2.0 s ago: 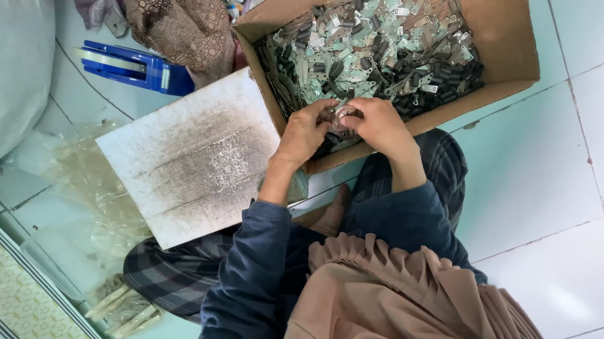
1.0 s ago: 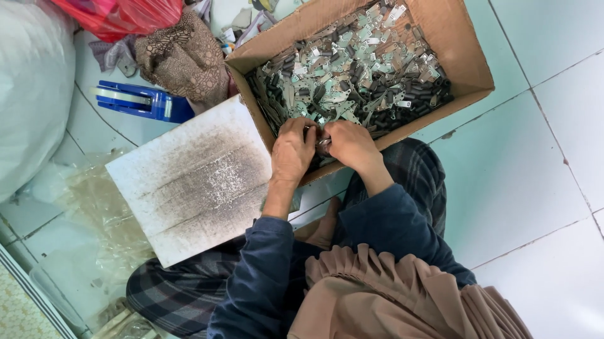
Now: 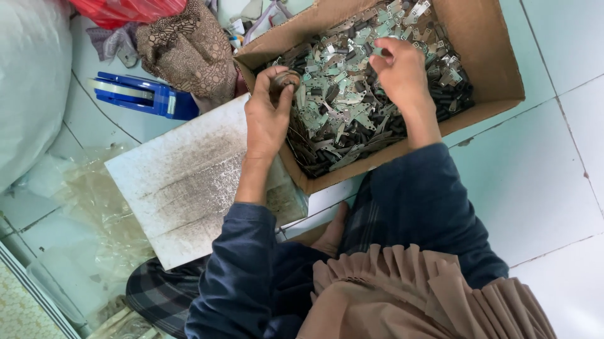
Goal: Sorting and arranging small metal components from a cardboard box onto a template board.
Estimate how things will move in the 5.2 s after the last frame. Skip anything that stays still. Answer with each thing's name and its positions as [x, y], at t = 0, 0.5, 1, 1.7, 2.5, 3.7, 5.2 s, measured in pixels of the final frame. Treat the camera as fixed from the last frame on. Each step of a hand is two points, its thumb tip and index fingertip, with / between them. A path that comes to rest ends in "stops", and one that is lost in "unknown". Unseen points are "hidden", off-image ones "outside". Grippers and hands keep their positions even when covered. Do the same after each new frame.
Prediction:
stack of round metal discs: [286, 82] [296, 81] [282, 70] [284, 70] [277, 64] [277, 66] [271, 63]
left hand: [291, 92]/[285, 70] [296, 85]/[294, 70] [286, 73]/[281, 60] [288, 72]/[281, 61] [281, 71]/[272, 54] [280, 71]/[271, 54] [266, 72]/[259, 55]
right hand: [375, 61]/[377, 42] [306, 112]/[308, 93] [360, 51]/[361, 38] [315, 112]/[307, 97] [367, 58]/[367, 41] [348, 43]/[344, 34] [307, 73]/[301, 63]

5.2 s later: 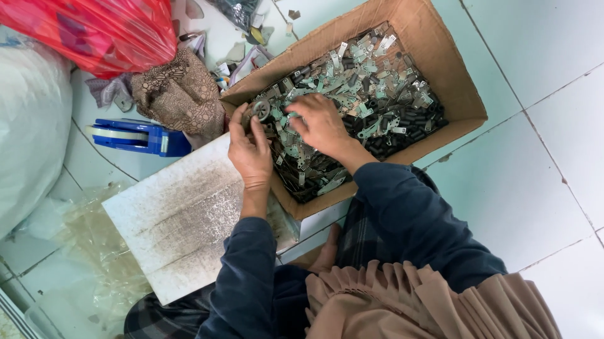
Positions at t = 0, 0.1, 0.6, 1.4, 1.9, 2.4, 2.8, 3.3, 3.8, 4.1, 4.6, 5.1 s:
stack of round metal discs: [257, 111] [253, 110] [244, 111] [244, 111] [247, 110] [249, 111] [249, 110] [251, 109] [254, 112] [253, 114] [258, 112] [258, 112]
left hand: [253, 119]/[245, 105] [249, 118]/[238, 105] [241, 117]/[228, 105] [240, 117]/[228, 105] [243, 117]/[230, 106] [245, 118]/[233, 106] [248, 119]/[234, 106] [249, 120]/[236, 106] [255, 122]/[240, 108] [254, 122]/[239, 108] [256, 120]/[243, 107] [258, 120]/[243, 106]
right hand: [291, 116]/[285, 108] [273, 147]/[274, 129] [318, 119]/[308, 109] [286, 143]/[286, 122] [276, 159]/[271, 143] [290, 140]/[283, 131] [324, 130]/[318, 124] [278, 153]/[263, 133] [314, 140]/[311, 138] [311, 137]/[306, 127] [297, 142]/[296, 117] [338, 187]/[303, 149]

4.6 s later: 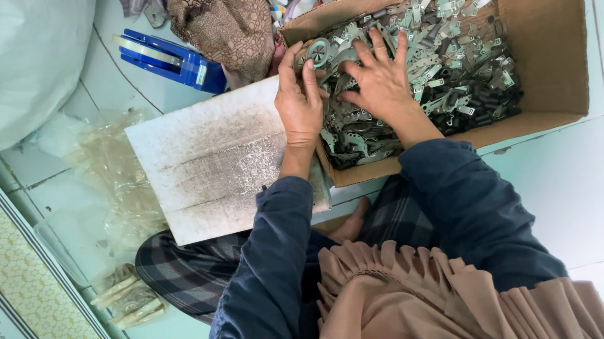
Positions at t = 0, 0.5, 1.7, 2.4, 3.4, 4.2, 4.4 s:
stack of round metal discs: [314, 55] [315, 55] [315, 56] [327, 58] [339, 67] [324, 57] [325, 57]
left hand: [310, 65]/[297, 45] [312, 65]/[298, 44] [315, 66]/[301, 46] [323, 71]/[318, 46] [339, 74]/[334, 51] [325, 63]/[316, 44] [325, 64]/[316, 45]
right hand: [343, 99]/[348, 68] [380, 159]/[351, 109] [382, 138]/[380, 129] [387, 77]/[382, 70] [357, 66]/[352, 15] [372, 122]/[366, 104] [372, 100]/[374, 87]

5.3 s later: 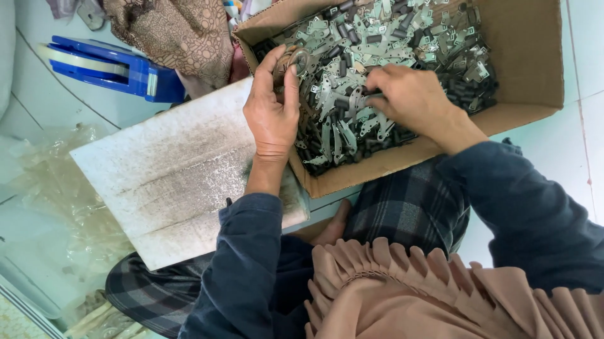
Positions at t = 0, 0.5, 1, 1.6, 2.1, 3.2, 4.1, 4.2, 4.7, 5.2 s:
stack of round metal discs: [293, 63] [289, 62] [284, 62] [283, 62] [284, 62] [283, 58] [281, 66] [286, 73] [311, 130] [235, 175]
left hand: [293, 71]/[279, 49] [290, 71]/[276, 49] [287, 63]/[275, 45] [287, 66]/[274, 46] [287, 67]/[275, 48] [286, 67]/[270, 45] [286, 72]/[276, 53] [291, 78]/[285, 59] [318, 141]/[302, 114] [236, 183]/[225, 164]
right hand: [371, 100]/[377, 87] [343, 101]/[351, 45] [351, 130]/[346, 116] [341, 105]/[344, 63] [347, 139]/[334, 117] [315, 80]/[322, 27] [334, 126]/[331, 108] [342, 117]/[337, 108] [334, 134]/[336, 117] [258, 164]/[247, 152]

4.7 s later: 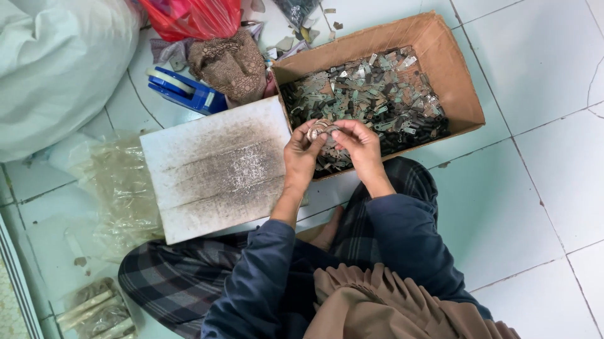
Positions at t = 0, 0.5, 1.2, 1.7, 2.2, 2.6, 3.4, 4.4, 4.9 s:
stack of round metal discs: [320, 130] [265, 160] [229, 168] [229, 164] [237, 171] [236, 184] [243, 188] [247, 188] [245, 183]
silver slotted metal disc: hidden [280, 158] [241, 142] [233, 138] stops
left hand: [324, 135]/[315, 121] [263, 165]/[257, 155] [230, 167]/[217, 161] [227, 166]/[218, 159] [234, 173]/[231, 164] [230, 189]/[225, 178] [242, 192]/[233, 177] stops
right hand: [334, 134]/[335, 123] [281, 153]/[276, 143] [243, 140]/[238, 129] [243, 158]/[239, 149] [242, 160]/[242, 156] [251, 166]/[252, 165] [250, 175]/[250, 171] [248, 190]/[249, 181] [262, 155]/[264, 151]

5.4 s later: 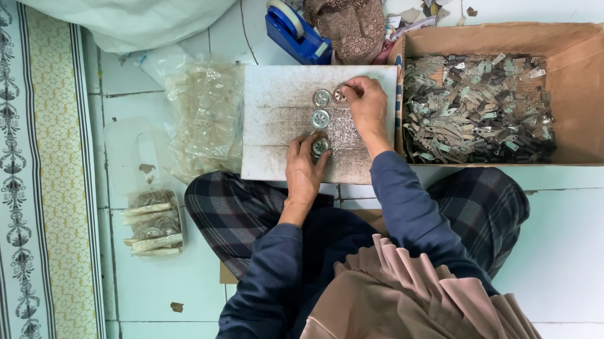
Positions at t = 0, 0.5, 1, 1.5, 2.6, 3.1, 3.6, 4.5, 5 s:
stack of round metal discs: [320, 147] [314, 148] [319, 151] [314, 161] stops
silver slotted metal disc: hidden hidden [344, 119] hidden [330, 128] stops
left hand: [332, 154]/[316, 134] [325, 152]/[315, 137] [327, 147]/[327, 132] [369, 136]/[374, 123] [442, 149]/[444, 125] [431, 123]/[422, 94] [438, 146]/[447, 120] [438, 148]/[446, 136] [430, 130]/[414, 108]
right hand: [343, 88]/[347, 85] [323, 146]/[324, 134] [347, 118]/[349, 112] [392, 114]/[392, 106] [456, 142]/[447, 129] [464, 134]/[459, 133] [455, 135]/[453, 134] [416, 110]/[413, 101] [433, 112]/[433, 108]

